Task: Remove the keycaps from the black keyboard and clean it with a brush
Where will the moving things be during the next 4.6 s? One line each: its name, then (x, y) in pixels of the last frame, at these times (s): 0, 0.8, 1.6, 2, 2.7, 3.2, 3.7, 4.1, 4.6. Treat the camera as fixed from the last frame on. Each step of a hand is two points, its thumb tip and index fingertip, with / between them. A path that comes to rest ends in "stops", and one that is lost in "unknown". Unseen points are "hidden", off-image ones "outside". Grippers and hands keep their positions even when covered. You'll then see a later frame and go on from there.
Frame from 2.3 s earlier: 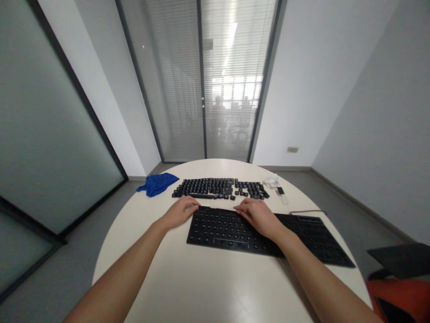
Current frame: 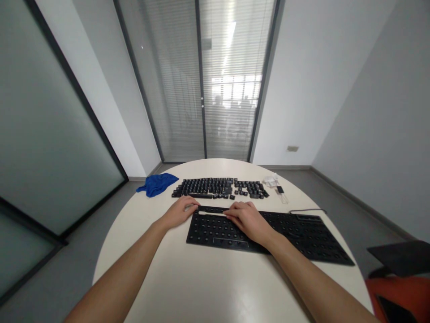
white toothbrush: (219, 214) (219, 223) (213, 231) (220, 221) (228, 208) (226, 211) (223, 221) (225, 225) (233, 207)
right hand: (227, 216)/(223, 216) (230, 221)/(224, 222) (225, 228)/(219, 229) (230, 220)/(224, 221) (237, 210)/(233, 209) (235, 212)/(231, 213) (234, 219)/(228, 221) (236, 220)/(230, 222) (241, 209)/(236, 210)

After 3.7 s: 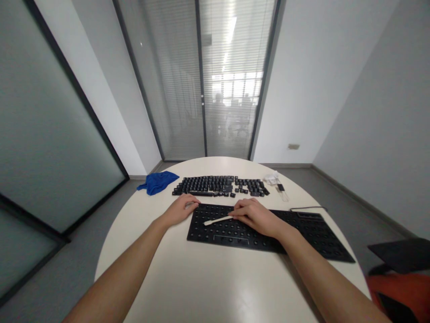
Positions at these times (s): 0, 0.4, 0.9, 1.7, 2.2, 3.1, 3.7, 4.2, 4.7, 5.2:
white toothbrush: (223, 219) (226, 223) (233, 205) (229, 223) (232, 219) (230, 208) (211, 229) (213, 220) (221, 209) (224, 207)
right hand: (234, 217)/(229, 218) (237, 218)/(230, 219) (242, 206)/(237, 207) (239, 219)/(233, 221) (242, 216)/(236, 218) (241, 209)/(235, 209) (223, 229)/(217, 229) (223, 222)/(218, 221) (230, 212)/(226, 211) (234, 211)/(229, 210)

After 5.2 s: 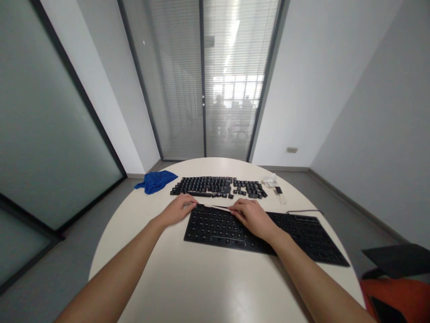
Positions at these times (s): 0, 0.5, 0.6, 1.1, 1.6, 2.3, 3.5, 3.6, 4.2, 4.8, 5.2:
white toothbrush: (222, 208) (227, 207) (229, 208) (231, 208) (218, 214) (210, 220) (222, 211) (224, 209) (218, 218) (219, 227) (215, 230)
right hand: (232, 211)/(227, 211) (238, 210)/(232, 210) (239, 209)/(234, 211) (241, 210)/(235, 210) (226, 217)/(222, 218) (220, 222)/(215, 223) (232, 214)/(226, 213) (233, 212)/(228, 212) (230, 219)/(224, 219) (233, 225)/(226, 226) (229, 229)/(222, 230)

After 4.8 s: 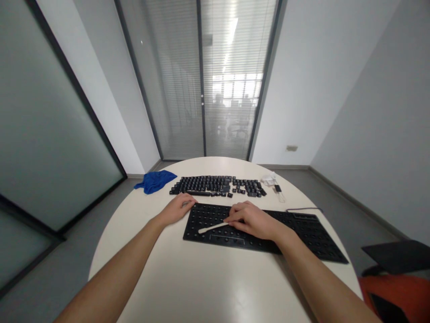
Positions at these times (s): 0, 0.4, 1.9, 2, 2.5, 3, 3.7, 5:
white toothbrush: (218, 225) (213, 229) (222, 213) (222, 212) (225, 209) (226, 207) (216, 221) (224, 209)
black keyboard without keycaps: (255, 230) (256, 230) (255, 229) (255, 229) (255, 229) (251, 229) (249, 228) (246, 228)
right hand: (231, 224)/(224, 225) (227, 228)/(220, 228) (233, 214)/(226, 213) (233, 214)/(227, 213) (234, 212)/(229, 212) (235, 211)/(230, 211) (228, 221)/(221, 221) (233, 212)/(228, 211)

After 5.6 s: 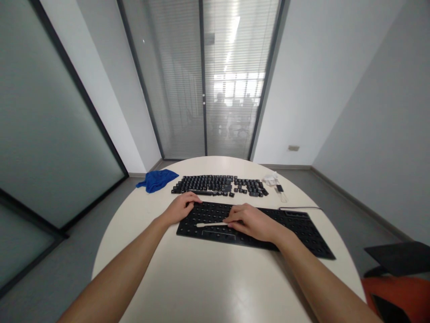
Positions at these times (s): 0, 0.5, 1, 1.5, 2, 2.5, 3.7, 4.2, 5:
white toothbrush: (217, 224) (224, 211) (226, 208) (227, 206) (219, 224) (224, 214) (226, 212) (219, 226) (231, 212)
right hand: (229, 224)/(223, 225) (235, 213)/(230, 213) (236, 210)/(231, 210) (237, 211)/(232, 211) (233, 224)/(225, 224) (236, 217)/(230, 217) (237, 215)/(233, 215) (232, 227)/(224, 227) (243, 214)/(238, 214)

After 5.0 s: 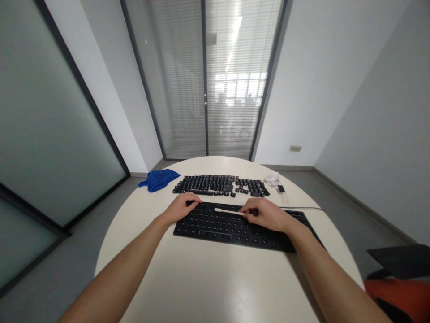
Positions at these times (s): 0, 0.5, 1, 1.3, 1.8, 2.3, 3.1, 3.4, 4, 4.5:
white toothbrush: (233, 212) (239, 207) (234, 212) (229, 218) (229, 224) (232, 215) (238, 207) (235, 210) (228, 220) (227, 228)
right hand: (245, 215)/(240, 214) (251, 211)/(246, 211) (246, 216)/(242, 215) (243, 221)/(237, 219) (246, 225)/(236, 224) (243, 217)/(238, 216) (249, 211)/(245, 210) (247, 214)/(242, 213) (241, 222)/(234, 221) (244, 229)/(233, 229)

